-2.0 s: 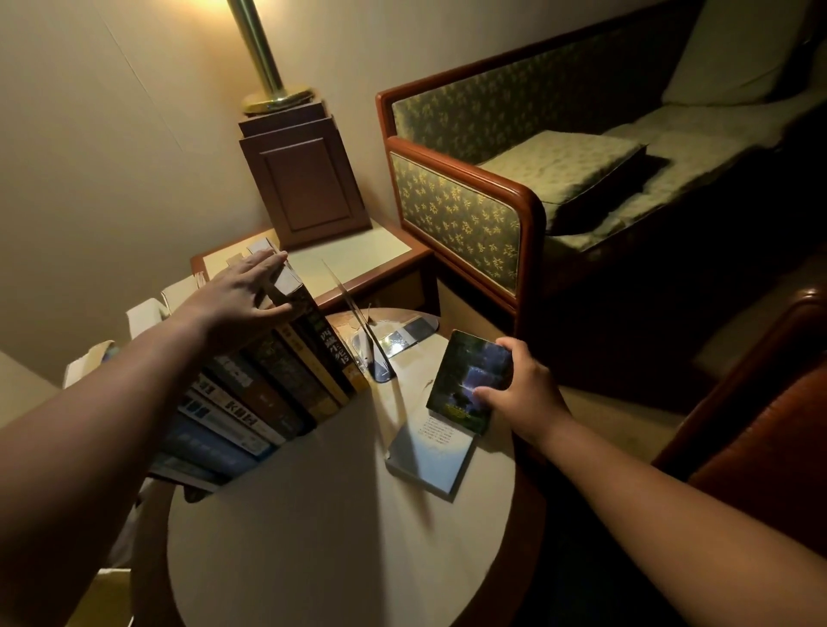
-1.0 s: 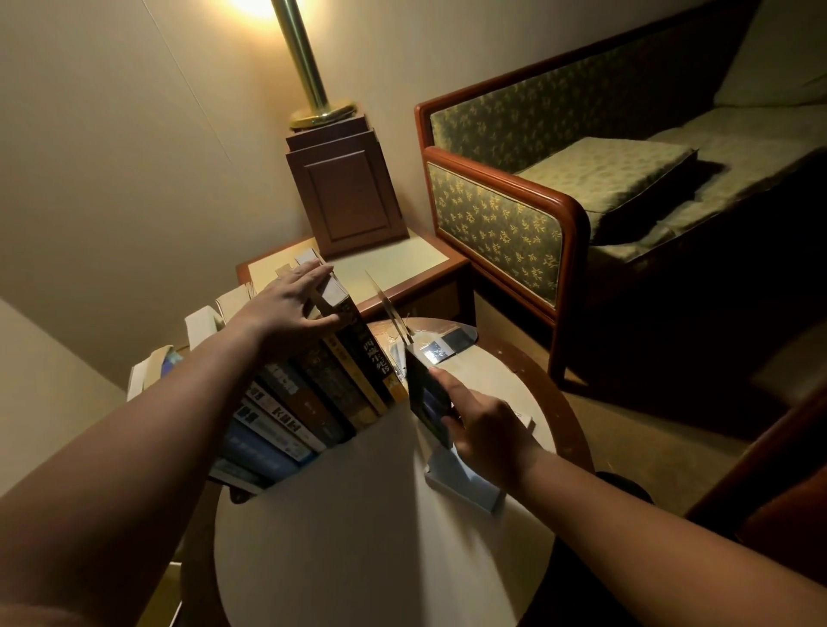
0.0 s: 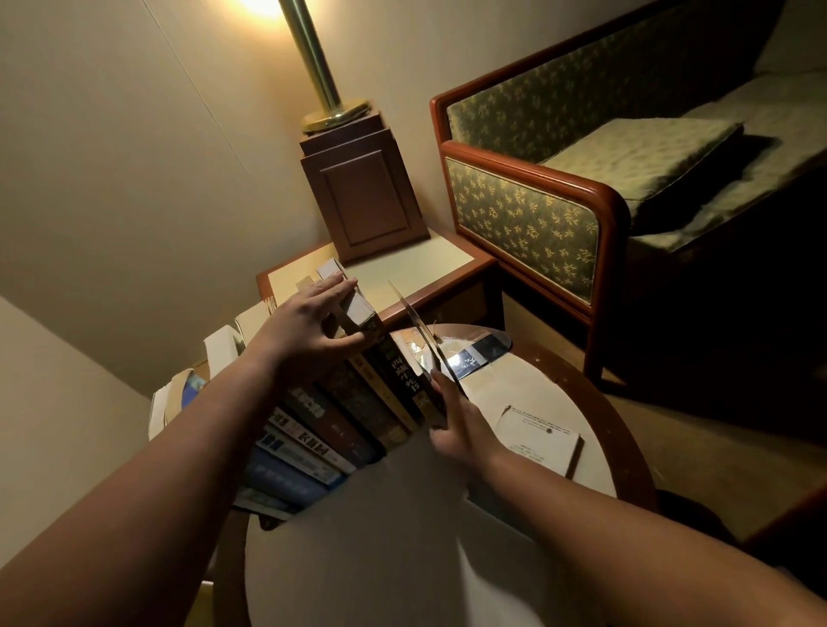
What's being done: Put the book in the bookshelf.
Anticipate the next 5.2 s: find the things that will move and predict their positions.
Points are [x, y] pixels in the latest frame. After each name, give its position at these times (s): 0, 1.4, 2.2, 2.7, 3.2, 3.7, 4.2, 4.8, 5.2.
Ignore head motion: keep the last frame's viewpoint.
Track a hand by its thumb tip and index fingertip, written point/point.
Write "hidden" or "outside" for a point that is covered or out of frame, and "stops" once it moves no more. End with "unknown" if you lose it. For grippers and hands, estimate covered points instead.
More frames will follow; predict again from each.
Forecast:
small dark green book: [430, 385] [419, 370] stops
small light blue and white book: [527, 459] [526, 492] [535, 459] [529, 451] [521, 467] [514, 444] [523, 424] [512, 443] [465, 399]
right hand: [423, 424]/[430, 361] [520, 497]/[540, 416] [532, 520]/[501, 463] [552, 493]/[492, 482] [527, 512]/[484, 472] [503, 435]/[464, 426] [555, 369]/[535, 344] [533, 426]/[519, 384] [482, 385]/[470, 345]

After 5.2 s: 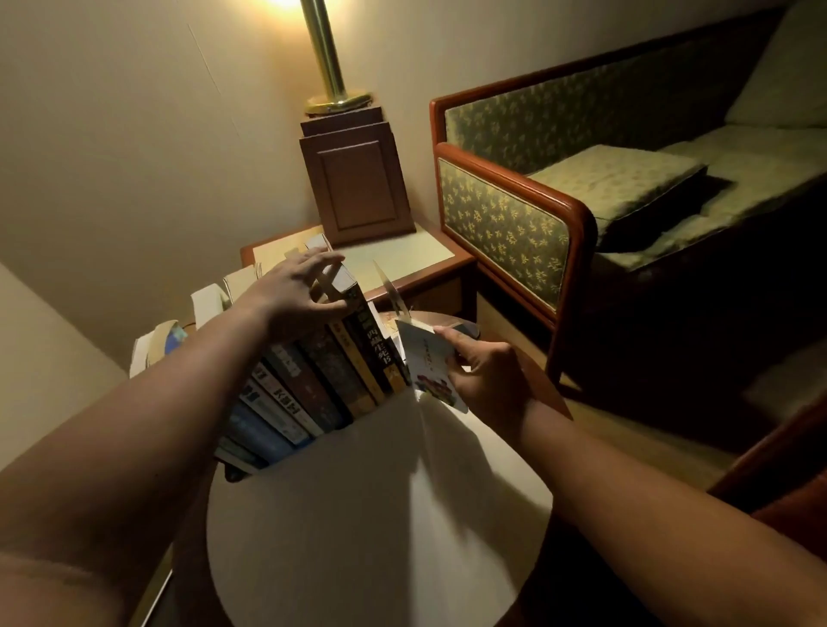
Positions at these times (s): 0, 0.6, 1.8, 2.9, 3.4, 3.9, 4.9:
small light blue and white book: [430, 365] [399, 339] [401, 337] [402, 344] stops
left hand: [346, 304]/[343, 250] [343, 305]/[343, 252] [366, 386]/[372, 333] [306, 427]/[324, 378] [294, 433]/[315, 387] [261, 446]/[278, 391] [252, 457]/[255, 392]
right hand: [447, 360]/[441, 323] [397, 360]/[399, 327] [388, 391]/[405, 340] [359, 424]/[395, 364] [348, 431]/[378, 369] [307, 412]/[359, 382] [278, 453]/[327, 407]

